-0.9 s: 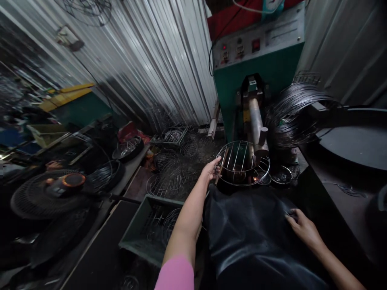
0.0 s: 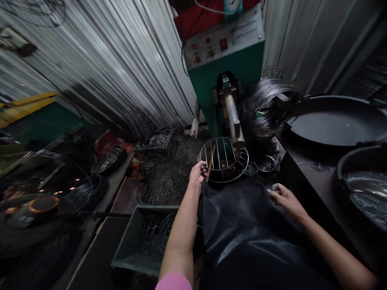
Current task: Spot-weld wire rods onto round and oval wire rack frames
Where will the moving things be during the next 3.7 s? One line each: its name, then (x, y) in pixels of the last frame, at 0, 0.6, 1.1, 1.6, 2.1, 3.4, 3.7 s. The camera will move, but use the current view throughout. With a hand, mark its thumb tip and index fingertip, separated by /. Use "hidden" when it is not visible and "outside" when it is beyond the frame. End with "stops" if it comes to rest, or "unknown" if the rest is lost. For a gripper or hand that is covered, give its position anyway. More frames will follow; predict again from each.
round wire rack: (223, 160) (226, 154) (228, 154) (227, 152) (228, 154) (227, 152) (228, 150)
left hand: (206, 161)/(202, 164) (211, 158)/(204, 160) (212, 157)/(206, 159) (211, 156)/(207, 159) (210, 154)/(208, 159) (213, 155)/(207, 157) (213, 155)/(207, 157)
right hand: (268, 189)/(271, 190) (240, 170)/(239, 170) (242, 165)/(240, 166) (241, 161)/(240, 162) (261, 171)/(258, 170) (238, 163)/(238, 164) (239, 161)/(238, 162)

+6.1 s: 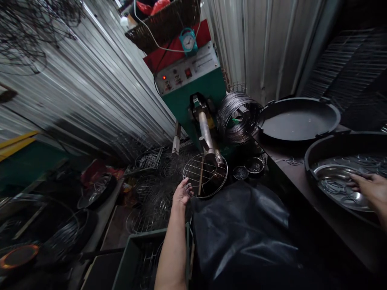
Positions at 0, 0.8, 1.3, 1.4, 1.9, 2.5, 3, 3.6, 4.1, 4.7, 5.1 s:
short bent wire rod: hidden hidden hidden hidden hidden hidden hidden (292, 178) (233, 170) (224, 168) (221, 172)
right hand: (345, 171)/(352, 176) (256, 196)/(258, 196) (241, 185)/(243, 185) (235, 184)/(238, 184) (275, 200)/(274, 200) (251, 180)/(252, 180) (312, 178)/(313, 179) (290, 178)/(293, 176) (235, 169)/(237, 167) (225, 165)/(228, 164) (221, 168)/(225, 168)

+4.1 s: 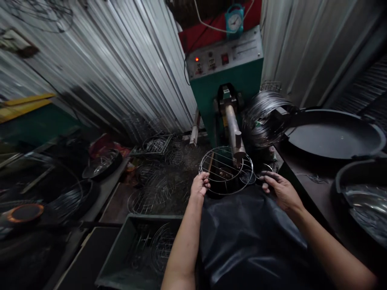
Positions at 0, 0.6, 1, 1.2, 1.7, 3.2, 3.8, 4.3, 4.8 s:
short bent wire rod: (259, 177) (249, 172) (245, 176) (243, 175) (238, 177) (240, 172) hidden hidden hidden
left hand: (208, 174)/(203, 176) (209, 173)/(204, 175) (210, 173)/(205, 175) (210, 172)/(205, 173) (209, 168)/(203, 168) (212, 167)/(208, 170) (209, 163)/(208, 168) (212, 164)/(209, 167) (204, 172)/(204, 178)
right hand: (264, 177)/(263, 174) (253, 170)/(254, 169) (248, 172)/(249, 172) (247, 171)/(247, 172) (239, 179)/(239, 180) (243, 173)/(242, 174) (253, 176)/(255, 176) (347, 196)/(348, 196) (259, 238)/(257, 238)

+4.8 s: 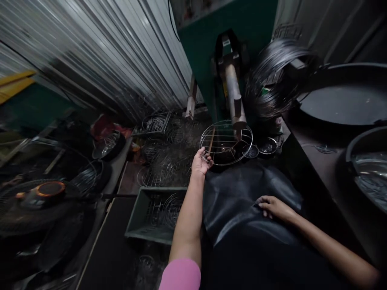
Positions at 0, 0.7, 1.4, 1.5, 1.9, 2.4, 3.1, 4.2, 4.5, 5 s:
short bent wire rod: (256, 205) (263, 205) (240, 151) (241, 150) (241, 149) (241, 146) hidden hidden hidden hidden
short bent wire rod: hidden (254, 202) (254, 202) (254, 202) (254, 202) (254, 202) hidden (240, 162) (237, 150) (241, 148)
left hand: (204, 147)/(205, 153) (212, 146)/(208, 151) (212, 146)/(203, 147) (213, 146)/(204, 147) (215, 146)/(207, 147) (215, 144)/(208, 147) (202, 136)/(204, 141) (208, 146)/(203, 150) (211, 144)/(204, 147) (213, 142)/(206, 145)
right hand: (258, 205)/(256, 206) (276, 212)/(268, 211) (238, 152)/(240, 152) (240, 152)/(241, 153) (241, 149)/(242, 150) (242, 146)/(243, 147) (251, 181)/(250, 182) (242, 162)/(243, 163) (238, 154)/(238, 153) (242, 152)/(241, 153)

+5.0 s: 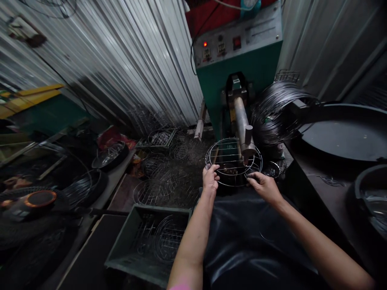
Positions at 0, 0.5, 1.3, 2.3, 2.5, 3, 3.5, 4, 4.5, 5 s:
round wire rack: (233, 161) (233, 160) (235, 160) (235, 162) (234, 162) (234, 161) (234, 160) (235, 159) (236, 163) (229, 167)
left hand: (219, 165)/(211, 166) (219, 164)/(210, 166) (220, 162)/(213, 166) (219, 161)/(213, 166) (218, 163)/(212, 166) (220, 165)/(213, 166) (221, 164)/(213, 166) (221, 163)/(214, 165) (210, 158)/(211, 164) (211, 166)/(209, 171)
right hand: (248, 178)/(246, 178) (249, 175)/(248, 175) (250, 170)/(248, 170) (262, 225)/(259, 225) (260, 185)/(257, 184) (248, 176)/(246, 175) (248, 173)/(248, 174) (249, 170)/(248, 171) (270, 179)/(268, 175) outside

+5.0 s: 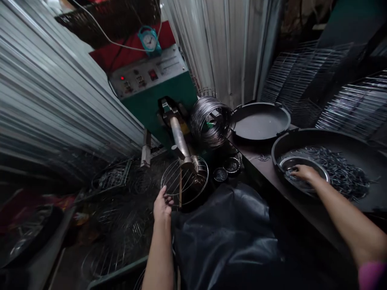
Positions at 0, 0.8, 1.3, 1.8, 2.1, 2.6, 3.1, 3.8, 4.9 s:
short bent wire rod: (288, 170) (249, 198) (237, 216) (197, 187) (198, 187) (201, 181) (198, 179) (196, 175) hidden
small bunch of bent wire rods: hidden (250, 201) (231, 233) (231, 233) (231, 233) (231, 233) hidden hidden hidden
right hand: (292, 166)/(296, 170) (254, 203)/(255, 204) (241, 218)/(241, 221) (200, 189)/(201, 188) (199, 191)/(199, 190) (201, 183)/(202, 183) (199, 179)/(200, 180) (198, 176)/(199, 177) (235, 229)/(234, 235)

